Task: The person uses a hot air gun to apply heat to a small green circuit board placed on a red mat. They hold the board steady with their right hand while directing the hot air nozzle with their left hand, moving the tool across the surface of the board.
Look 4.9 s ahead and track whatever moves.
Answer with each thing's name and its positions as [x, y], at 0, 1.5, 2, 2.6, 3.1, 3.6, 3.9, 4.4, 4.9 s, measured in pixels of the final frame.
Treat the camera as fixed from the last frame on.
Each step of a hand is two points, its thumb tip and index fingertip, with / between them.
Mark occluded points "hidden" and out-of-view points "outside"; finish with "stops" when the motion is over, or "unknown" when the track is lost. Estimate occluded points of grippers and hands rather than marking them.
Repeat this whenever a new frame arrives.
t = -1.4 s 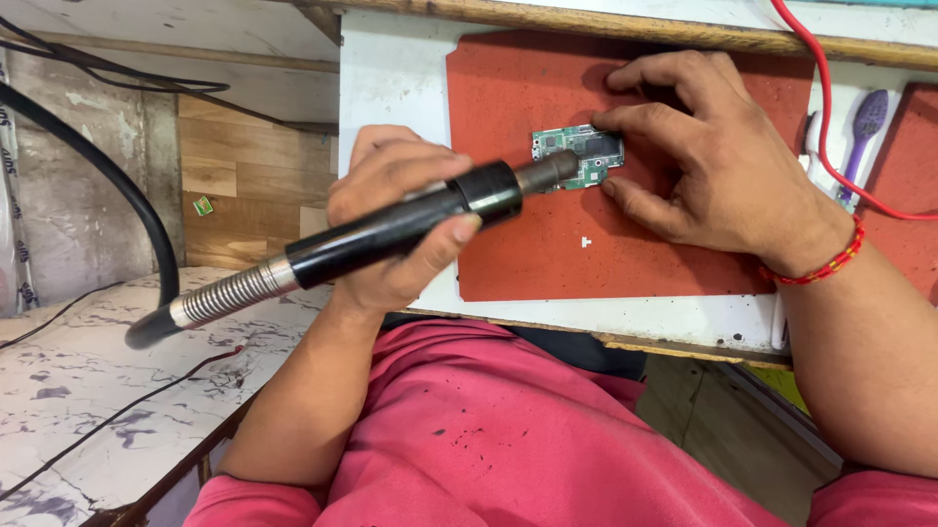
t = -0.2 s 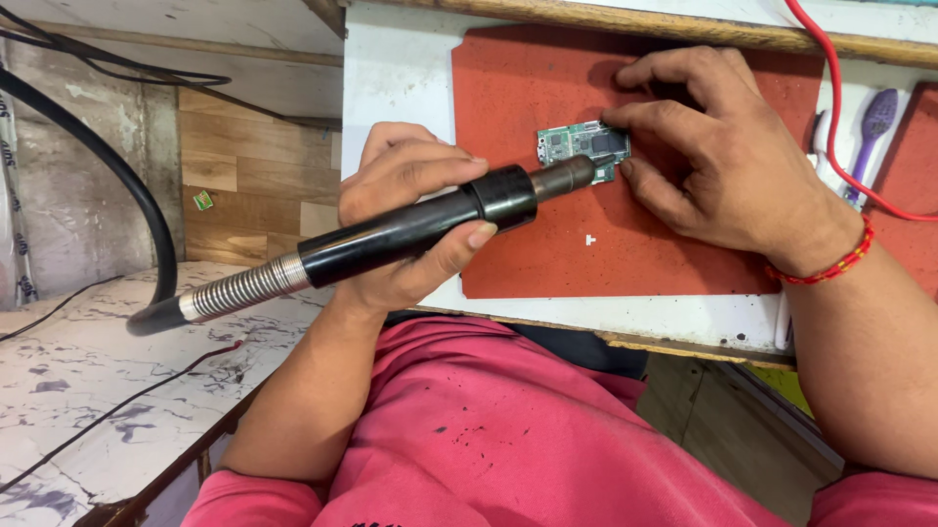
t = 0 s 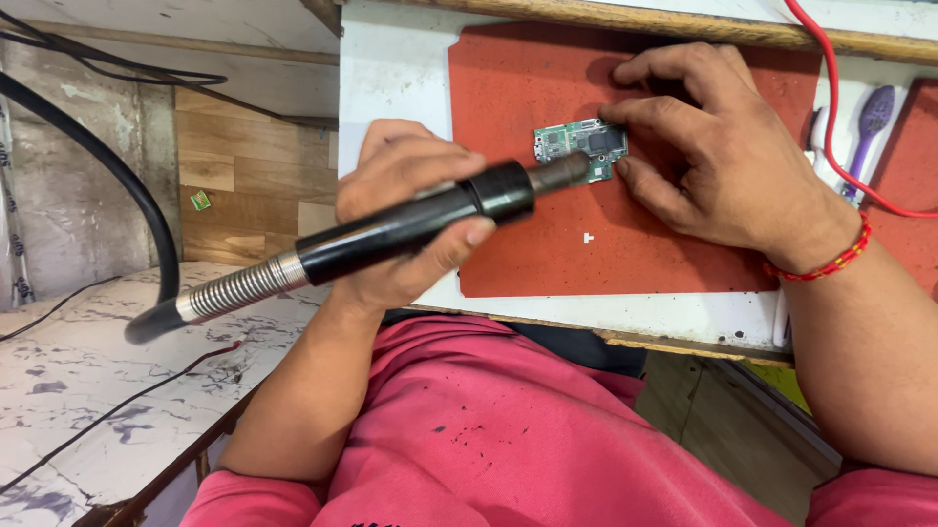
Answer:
left hand: [491, 227]/[475, 164] [495, 245]/[487, 185] [487, 226]/[473, 170] [499, 228]/[483, 167] [500, 242]/[488, 183] [500, 244]/[488, 184] [496, 230]/[480, 171] [499, 242]/[483, 179] [492, 230]/[474, 172]

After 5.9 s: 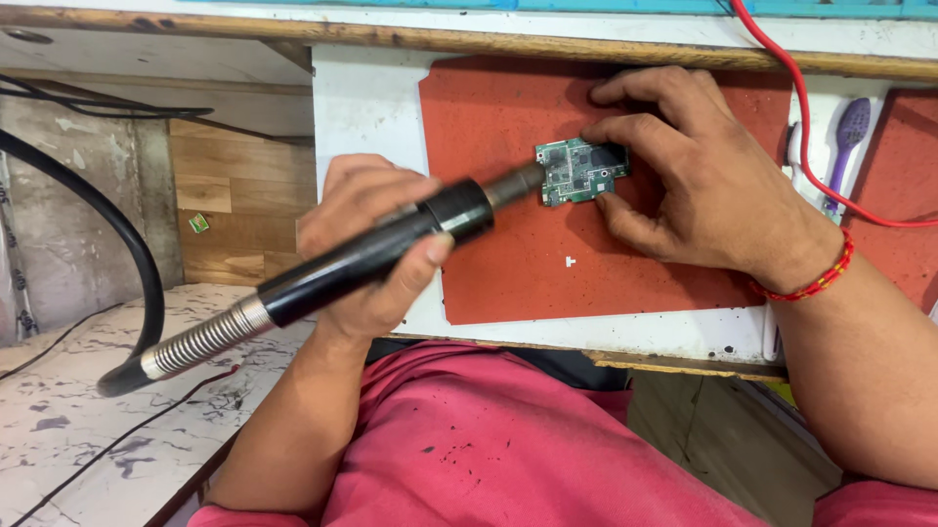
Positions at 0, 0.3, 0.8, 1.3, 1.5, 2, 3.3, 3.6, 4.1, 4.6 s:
black hot air gun: [347, 265] [339, 259] [328, 260] [339, 266] [337, 269] [336, 264] [327, 251] [359, 274] stops
left hand: [449, 240]/[428, 187] [445, 236]/[428, 181] [431, 229]/[413, 181] [444, 242]/[425, 187] [441, 248]/[425, 191] [441, 241]/[420, 185] [434, 224]/[413, 178] [460, 266]/[444, 206] stops

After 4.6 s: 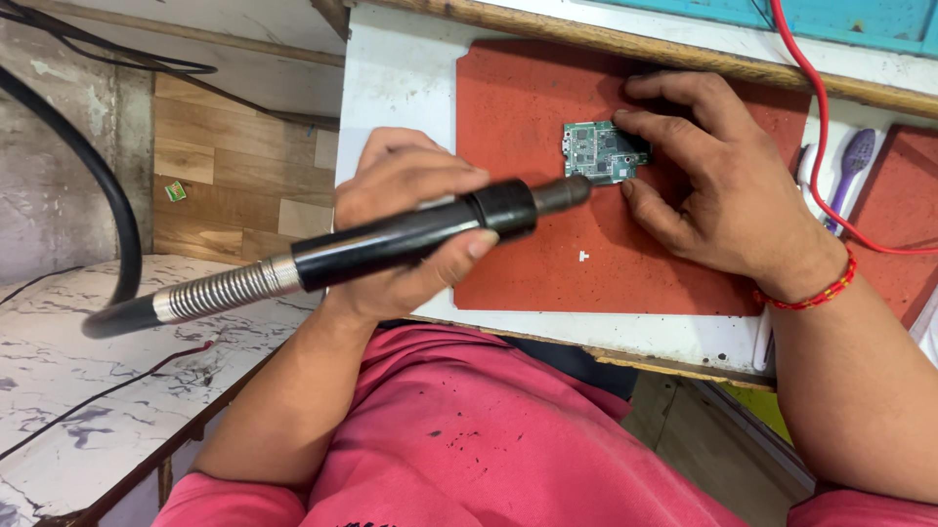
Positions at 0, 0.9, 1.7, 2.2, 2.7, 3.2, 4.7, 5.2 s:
black hot air gun: [383, 244] [373, 235] [367, 229] [369, 225] [372, 225] [375, 220] [352, 210] [359, 228]
left hand: [495, 243]/[480, 182] [483, 231]/[468, 171] [467, 204]/[451, 155] [470, 215]/[458, 165] [472, 215]/[460, 164] [478, 210]/[462, 160] [457, 190]/[441, 140] [462, 213]/[449, 161]
right hand: [635, 185]/[619, 114] [620, 197]/[610, 125] [624, 191]/[620, 122] [630, 186]/[619, 117] [630, 185]/[618, 115] [628, 183]/[621, 111] [624, 178]/[619, 105] [629, 171]/[620, 101]

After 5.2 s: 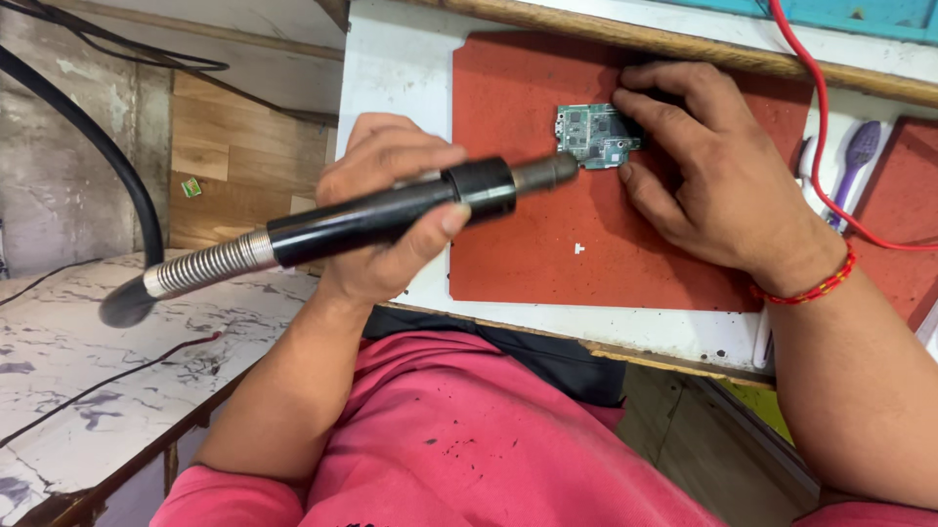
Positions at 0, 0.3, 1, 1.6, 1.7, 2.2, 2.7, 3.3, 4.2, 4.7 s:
black hot air gun: [359, 220] [365, 213] [313, 156] [347, 198] [348, 206] [343, 189] [350, 186] [359, 202] [354, 199] [363, 213]
small green circuit board: [596, 136] [602, 136] [607, 134] [609, 146] [609, 146] [609, 144] [610, 143] [608, 138] [591, 143] [582, 153]
left hand: [460, 207]/[449, 155] [462, 197]/[452, 152] [414, 156]/[421, 122] [449, 193]/[442, 142] [453, 200]/[445, 148] [448, 174]/[434, 124] [456, 179]/[443, 135] [460, 195]/[451, 141] [459, 202]/[450, 145] [465, 218]/[463, 162]
right hand: [630, 167]/[620, 97] [634, 170]/[619, 97] [605, 192]/[615, 99] [618, 187]/[619, 104] [616, 186]/[616, 103] [621, 185]/[620, 105] [625, 186]/[628, 105] [616, 178]/[630, 89] [629, 183]/[620, 112] [622, 178]/[617, 121]

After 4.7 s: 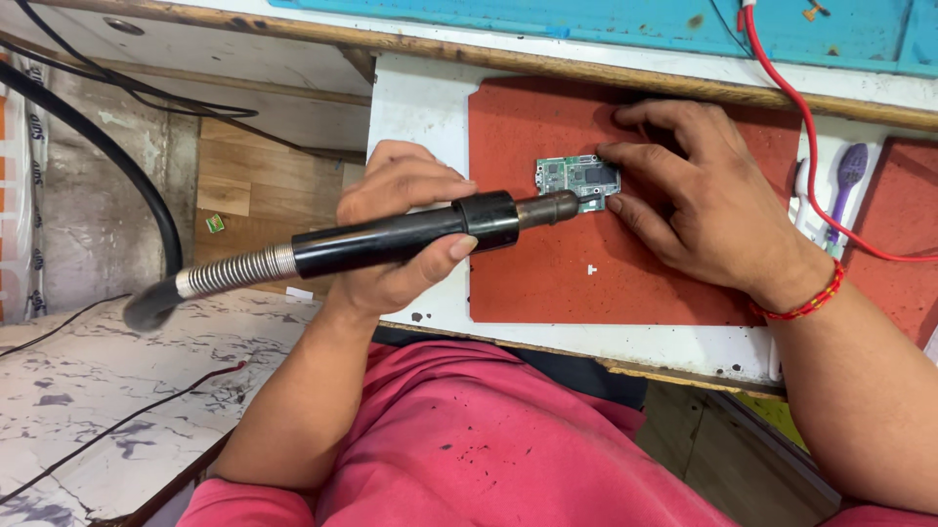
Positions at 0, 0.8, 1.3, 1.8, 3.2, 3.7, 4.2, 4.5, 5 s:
black hot air gun: [377, 242] [368, 219] [366, 215] [369, 217] [377, 230] [373, 223] [365, 215] [365, 221] [369, 222]
left hand: [470, 244]/[467, 193] [457, 206]/[441, 159] [457, 199]/[441, 152] [457, 202]/[445, 158] [471, 229]/[465, 183] [465, 213]/[451, 168] [456, 199]/[440, 155] [459, 206]/[447, 164] [460, 213]/[450, 167]

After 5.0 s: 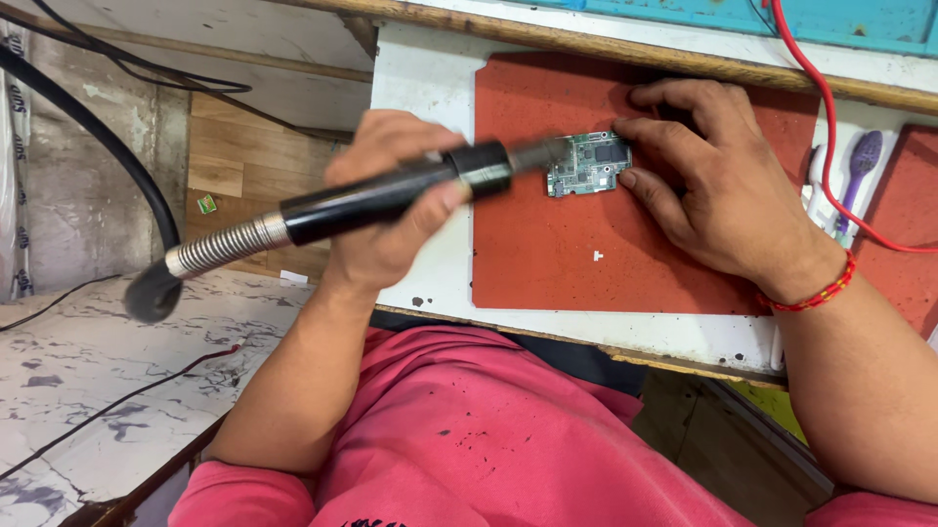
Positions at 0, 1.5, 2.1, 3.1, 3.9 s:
black hot air gun: [368, 201] [365, 202] [371, 207] [381, 211] [388, 213]
left hand: [463, 193]/[454, 145] [467, 200]/[457, 155] [468, 205]/[459, 159] [476, 211]/[468, 163] [483, 220]/[477, 164]

